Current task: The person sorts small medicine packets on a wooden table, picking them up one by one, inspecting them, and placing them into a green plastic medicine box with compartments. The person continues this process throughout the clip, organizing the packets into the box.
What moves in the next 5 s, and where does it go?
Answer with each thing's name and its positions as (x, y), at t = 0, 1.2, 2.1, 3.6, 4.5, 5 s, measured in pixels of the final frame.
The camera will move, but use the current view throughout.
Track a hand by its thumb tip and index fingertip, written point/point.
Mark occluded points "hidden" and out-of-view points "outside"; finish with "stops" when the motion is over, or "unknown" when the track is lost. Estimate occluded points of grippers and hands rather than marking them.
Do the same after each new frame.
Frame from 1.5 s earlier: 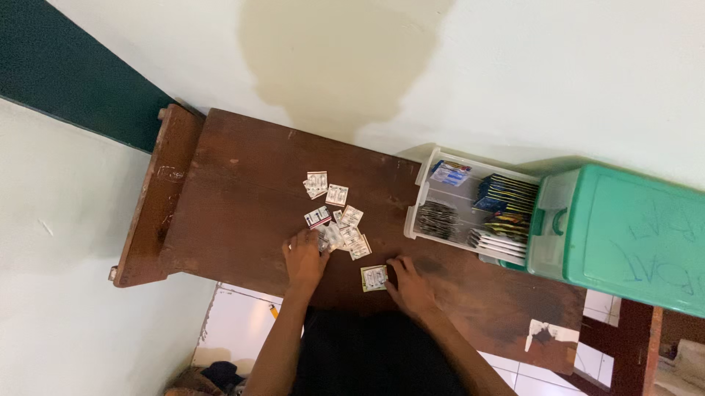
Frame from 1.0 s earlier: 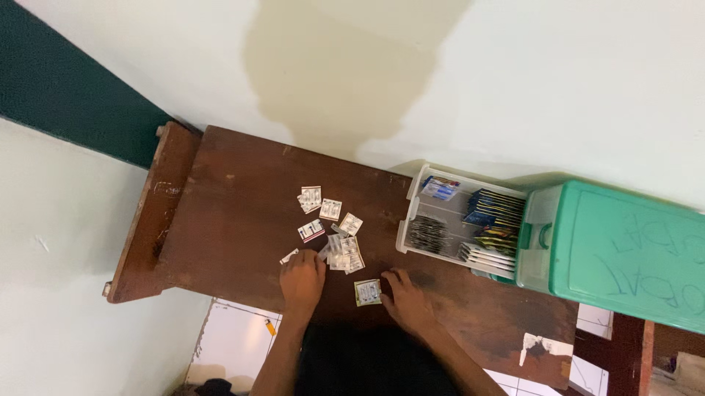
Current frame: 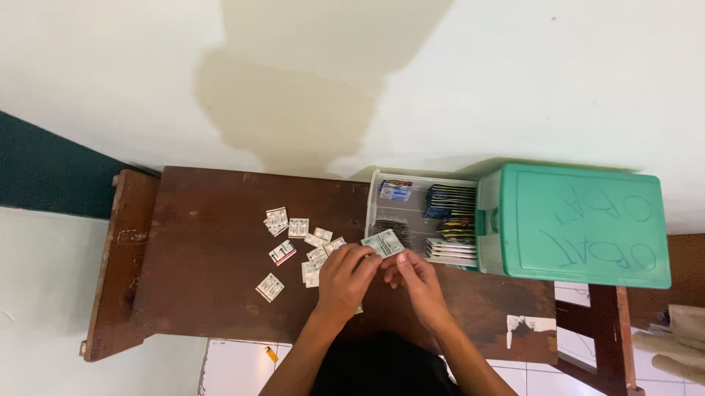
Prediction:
blue and white medicine packet: (382, 244) (411, 238) (422, 195) (397, 185) stops
left hand: (376, 266)/(376, 258) (404, 245)/(402, 239) (399, 203)/(393, 188) (392, 212)/(387, 190) stops
right hand: (401, 256)/(385, 267) (421, 253)/(421, 245) (449, 196)/(447, 190) (413, 188)/(414, 181) (412, 196)/(411, 185) (416, 198)/(416, 189)

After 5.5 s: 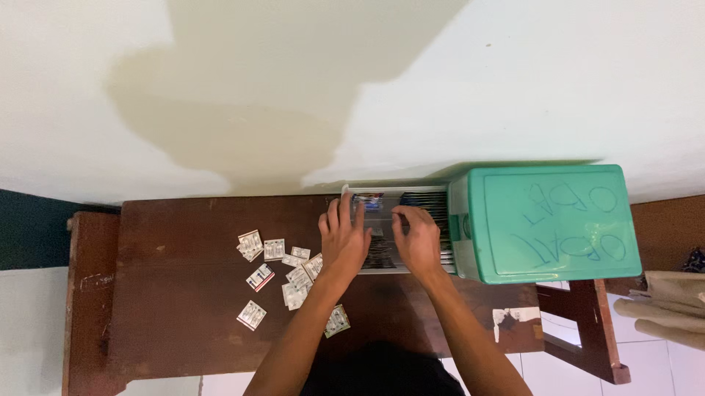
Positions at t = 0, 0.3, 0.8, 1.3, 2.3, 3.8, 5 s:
white medicine packet with dark print: (251, 315) (251, 315) (251, 315) (251, 315) (256, 309) (273, 312) (273, 312)
yellow and red medicine packet: (336, 321) (336, 321) (336, 321) (336, 321) (336, 321) (317, 296) (327, 291)
left hand: (369, 231)/(359, 204) (369, 233)/(360, 207) (359, 246)/(350, 224) (314, 280)/(303, 264) (281, 325)/(263, 307) (304, 295)/(313, 296) (310, 291)/(316, 292)
right hand: (396, 215)/(397, 208) (395, 220)/(395, 213) (388, 235)/(389, 229) (345, 292)/(346, 286) (349, 325)/(336, 292) (320, 317)/(321, 284) (341, 309)/(340, 299)

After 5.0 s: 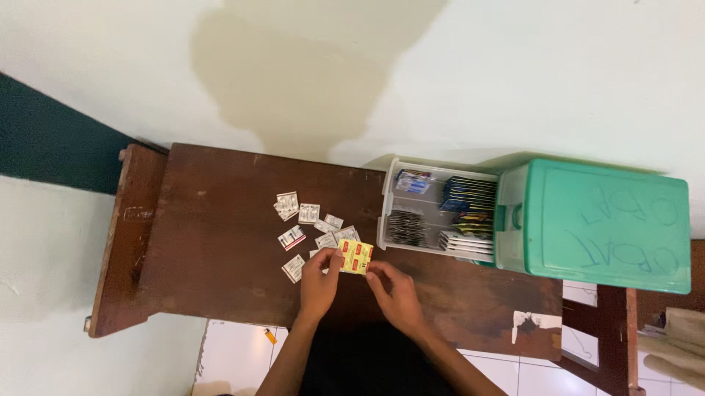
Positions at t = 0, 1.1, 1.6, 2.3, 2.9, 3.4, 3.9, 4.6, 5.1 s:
yellow and red medicine packet: (355, 256) (386, 264) (392, 264) (399, 265) (412, 190) (409, 186) stops
left hand: (338, 253)/(343, 256) (375, 264)/(374, 270) (380, 266)/(380, 268) (387, 267)/(384, 264) (359, 252)/(358, 244) (352, 248)/(351, 242) (352, 249)/(352, 242) (352, 252)/(352, 245) (343, 266)/(343, 259)
right hand: (368, 274)/(367, 266) (402, 275)/(399, 272) (413, 272)/(414, 263) (419, 262)/(419, 256) (426, 189)/(425, 185) (423, 188)/(423, 183) (423, 188)/(424, 183) (419, 208)/(419, 205) (372, 278)/(372, 271)

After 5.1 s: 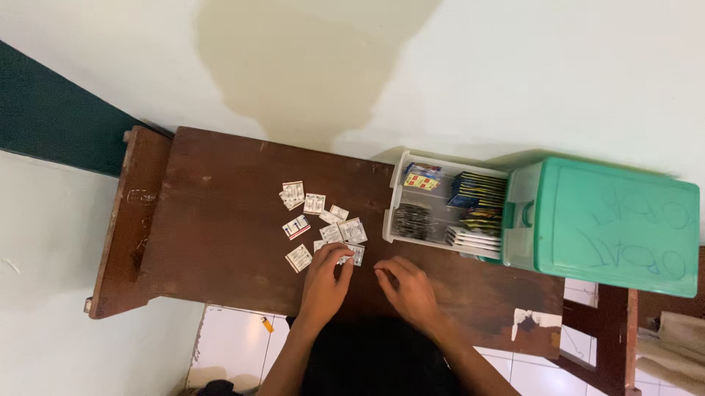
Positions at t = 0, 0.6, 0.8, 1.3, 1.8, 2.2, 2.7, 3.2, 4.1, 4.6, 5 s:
silver-white medicine packet: hidden hidden hidden hidden hidden hidden (345, 249) (362, 269) (417, 259) (424, 227) (437, 187)
left hand: (351, 260)/(351, 253) (323, 274)/(322, 267) (312, 278)/(309, 271) (302, 277)/(300, 272) (297, 273)/(296, 267) (294, 275)/(293, 268) (306, 271)/(304, 267) (332, 268)/(325, 251) (352, 256)/(352, 259) (350, 249)/(349, 253) (343, 245)/(344, 249)
right hand: (379, 273)/(379, 267) (365, 277)/(367, 263) (358, 268)/(359, 251) (349, 267)/(349, 243) (335, 264)/(340, 234) (333, 260)/(338, 238) (347, 255)/(352, 240) (354, 259)/(356, 262) (418, 246)/(414, 239) (435, 223)/(432, 214) (450, 188)/(448, 179)

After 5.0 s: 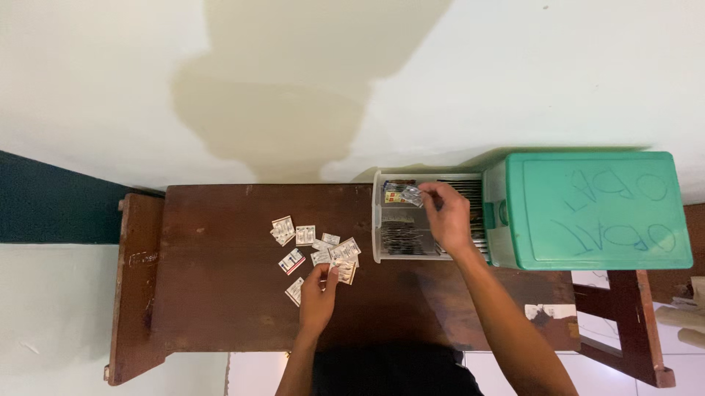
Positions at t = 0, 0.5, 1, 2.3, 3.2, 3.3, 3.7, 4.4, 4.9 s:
silver-white medicine packet: (412, 196) (407, 194) (415, 194) (400, 198) stops
white medicine packet with brown edge: (344, 272) (345, 268) (346, 268) (344, 269) (346, 270) (347, 269) (350, 267) (355, 267) (360, 266)
left hand: (335, 269)/(338, 272) (337, 265)/(339, 269) (337, 266)/(339, 270) (335, 267)/(337, 269) (337, 267)/(338, 271) (339, 266)/(341, 270) (343, 267)/(346, 270) (348, 268)/(351, 274) (353, 267)/(355, 274)
right hand: (425, 194)/(422, 186) (412, 202)/(408, 194) (422, 186)/(421, 181) (409, 202)/(411, 196) (402, 221)/(407, 219) (394, 234)/(400, 231) (365, 280)/(369, 259) (370, 276)/(368, 273) (373, 278)/(372, 276)

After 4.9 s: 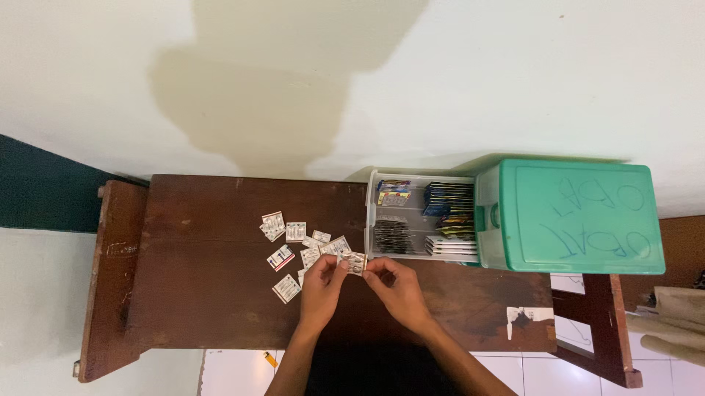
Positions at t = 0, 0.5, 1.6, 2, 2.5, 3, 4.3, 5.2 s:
white medicine packet with brown edge: (352, 263) (357, 260) (402, 199) (396, 198) stops
left hand: (345, 263)/(346, 270) (349, 265)/(349, 268) (341, 266)/(345, 266) (340, 268)/(340, 266) (335, 271)/(339, 269) (330, 269)/(336, 269) (254, 318)/(261, 314) (288, 298)/(296, 296)
right hand: (366, 275)/(364, 273) (373, 269)/(374, 271) (413, 203)/(414, 200) (407, 201)/(407, 198) (406, 203)/(408, 201) (407, 205)/(408, 201) (320, 288)/(318, 261) (320, 289)/(312, 265)

